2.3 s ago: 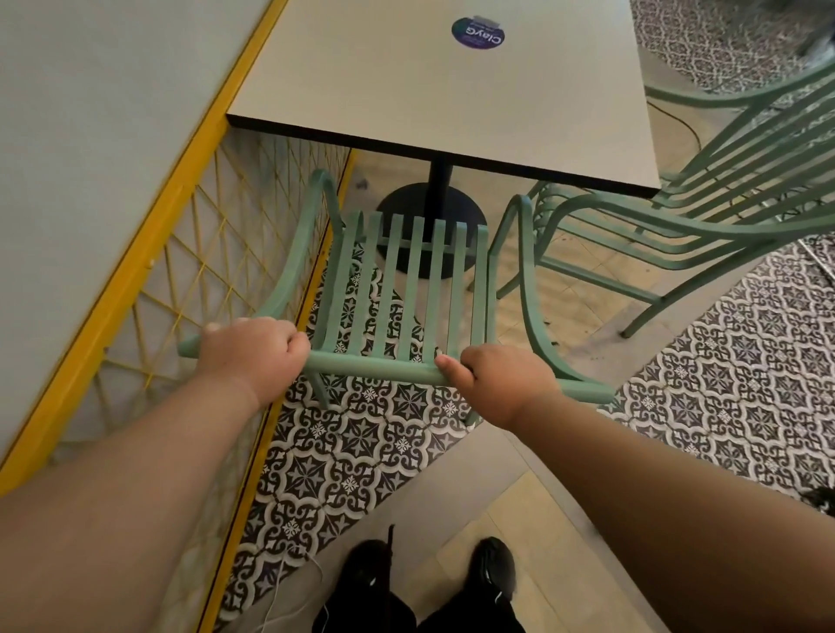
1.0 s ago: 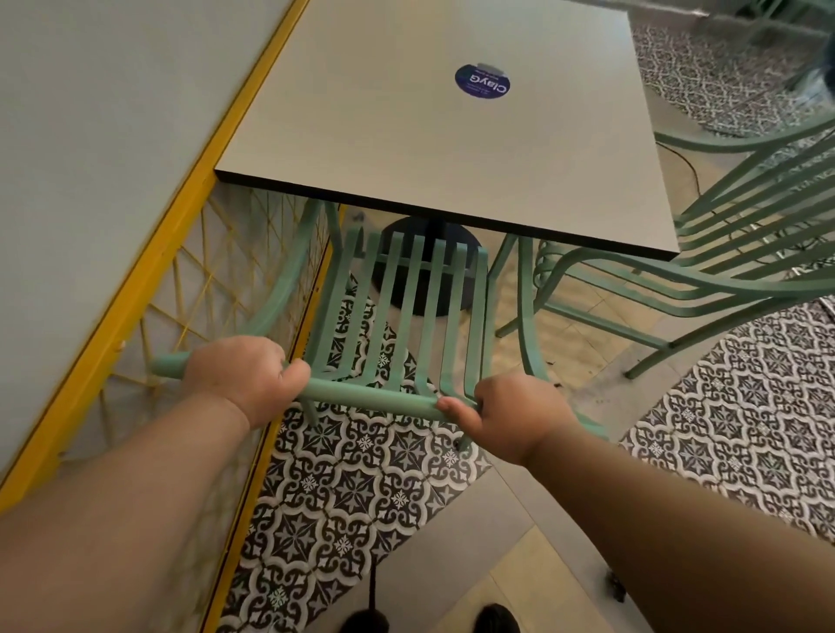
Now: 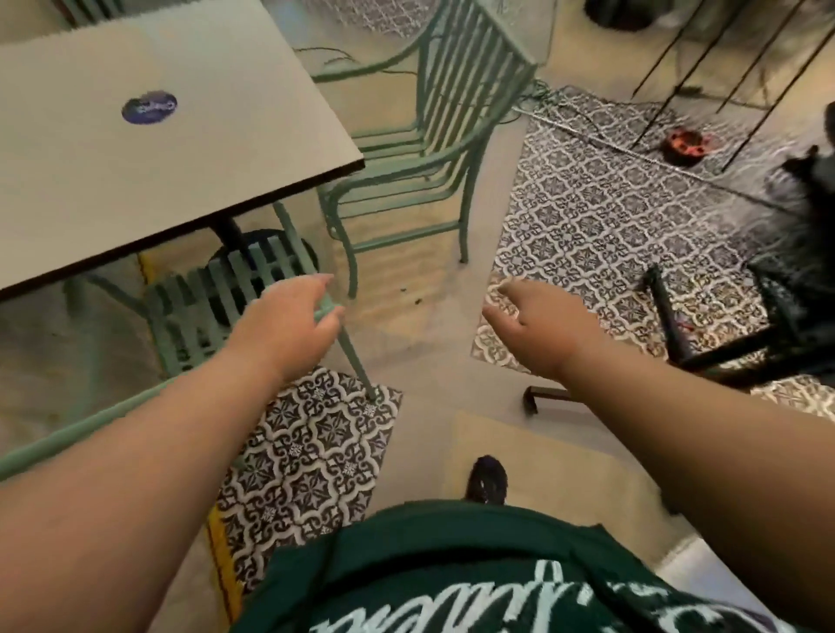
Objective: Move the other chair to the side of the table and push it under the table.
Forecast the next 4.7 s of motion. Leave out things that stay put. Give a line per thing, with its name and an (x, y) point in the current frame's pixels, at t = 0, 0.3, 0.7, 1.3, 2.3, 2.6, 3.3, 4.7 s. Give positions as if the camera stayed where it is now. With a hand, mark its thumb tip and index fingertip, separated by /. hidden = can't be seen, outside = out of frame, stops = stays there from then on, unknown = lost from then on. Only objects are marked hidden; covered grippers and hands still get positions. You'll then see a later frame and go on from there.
green slatted armchair: (424, 144) (424, 144) (424, 144) (424, 144) (424, 144) (424, 144) (424, 144) (418, 110)
left hand: (342, 305)/(329, 271) (474, 222)/(460, 193) (507, 145)/(497, 126) (522, 22)/(514, 12) outside outside/(452, 1) (520, 10)/(497, 27) (488, 11)/(503, 46)
right hand: (485, 305)/(502, 295) (618, 244)/(629, 249) (619, 166)/(626, 175) (599, 35)/(604, 45) outside outside outside outside

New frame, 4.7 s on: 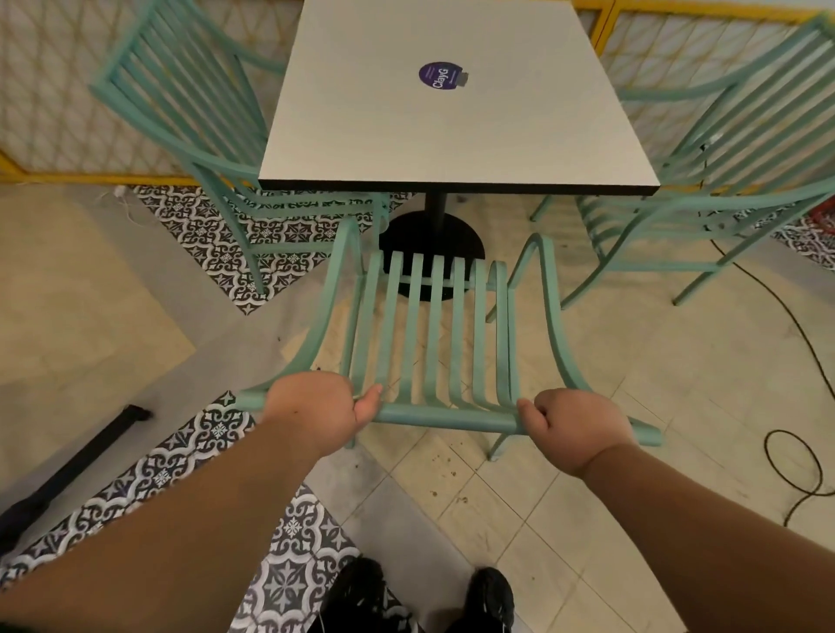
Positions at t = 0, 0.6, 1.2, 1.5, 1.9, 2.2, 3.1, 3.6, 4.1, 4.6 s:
green slatted armchair: (431, 352) (444, 337) (442, 328) (445, 330) (438, 311) (440, 304) (497, 232) stops
left hand: (380, 386)/(336, 413) (420, 360)/(378, 388) (428, 358)/(383, 372) (431, 349)/(369, 374) (428, 308)/(373, 337) (429, 291)/(373, 322) (440, 252)/(424, 255) (631, 186)/(631, 165) outside outside
right hand: (522, 397)/(545, 425) (553, 359)/(577, 386) (545, 349)/(562, 374) (530, 339)/(566, 366) (524, 299)/(557, 326) (521, 286)/(553, 312) (570, 265)/(579, 279) outside outside outside

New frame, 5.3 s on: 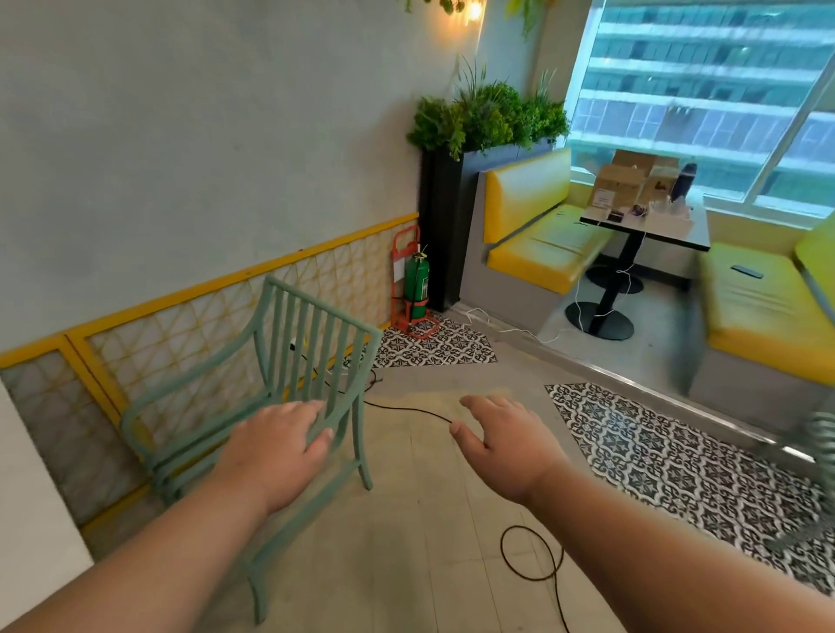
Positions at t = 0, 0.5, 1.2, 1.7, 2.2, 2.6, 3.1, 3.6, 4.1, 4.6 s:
green slatted armchair: (274, 398) (274, 398) (274, 398) (274, 398) (274, 398) (274, 398) (285, 399) (280, 404) (253, 420) (232, 429)
left hand: (328, 424)/(324, 395) (381, 326)/(367, 314) (336, 294)/(319, 298) (324, 279)/(304, 278) (342, 297)/(319, 307) (338, 304)/(318, 317) (337, 310)/(353, 330) (332, 308)/(348, 332) (308, 319)/(325, 344) (289, 325)/(307, 350)
right hand: (454, 420)/(462, 399) (459, 316)/(459, 306) (389, 274)/(383, 273) (363, 245)/(353, 244) (348, 257)/(336, 259) (317, 276)/(306, 279) (304, 299)/(304, 299) (298, 302)/(297, 302) (275, 310)/(276, 313) (254, 314)/(256, 318)

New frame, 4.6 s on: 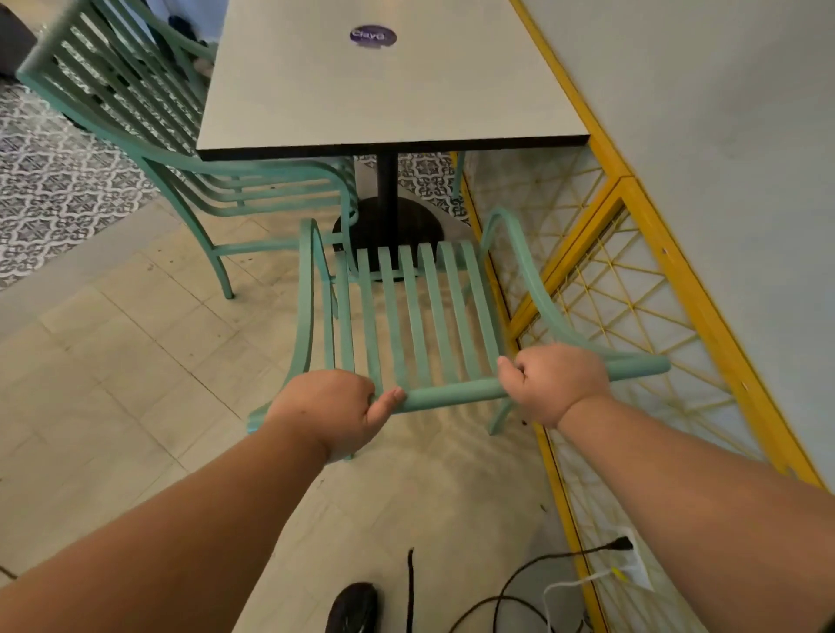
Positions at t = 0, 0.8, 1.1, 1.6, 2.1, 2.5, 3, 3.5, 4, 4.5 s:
green slatted armchair: (417, 337) (424, 339) (427, 338) (435, 321) (437, 283) (442, 267) (439, 257) (449, 251) (461, 243) (448, 220)
left hand: (405, 390)/(358, 417) (400, 381)/(366, 399) (368, 384)/(337, 419) (380, 361)/(350, 392) (387, 306)/(358, 336) (395, 286)/(366, 317) (394, 279)/(369, 309) (465, 306)/(401, 309) (458, 274)/(411, 309) (474, 261)/(456, 266)
right hand: (503, 357)/(532, 386) (501, 360)/(523, 385) (514, 369)/(553, 386) (522, 342)/(568, 368) (515, 296)/(561, 324) (517, 276)/(558, 303) (518, 266)/(556, 294) (518, 264)/(555, 291) (525, 255)/(558, 285) (545, 258)/(563, 268)

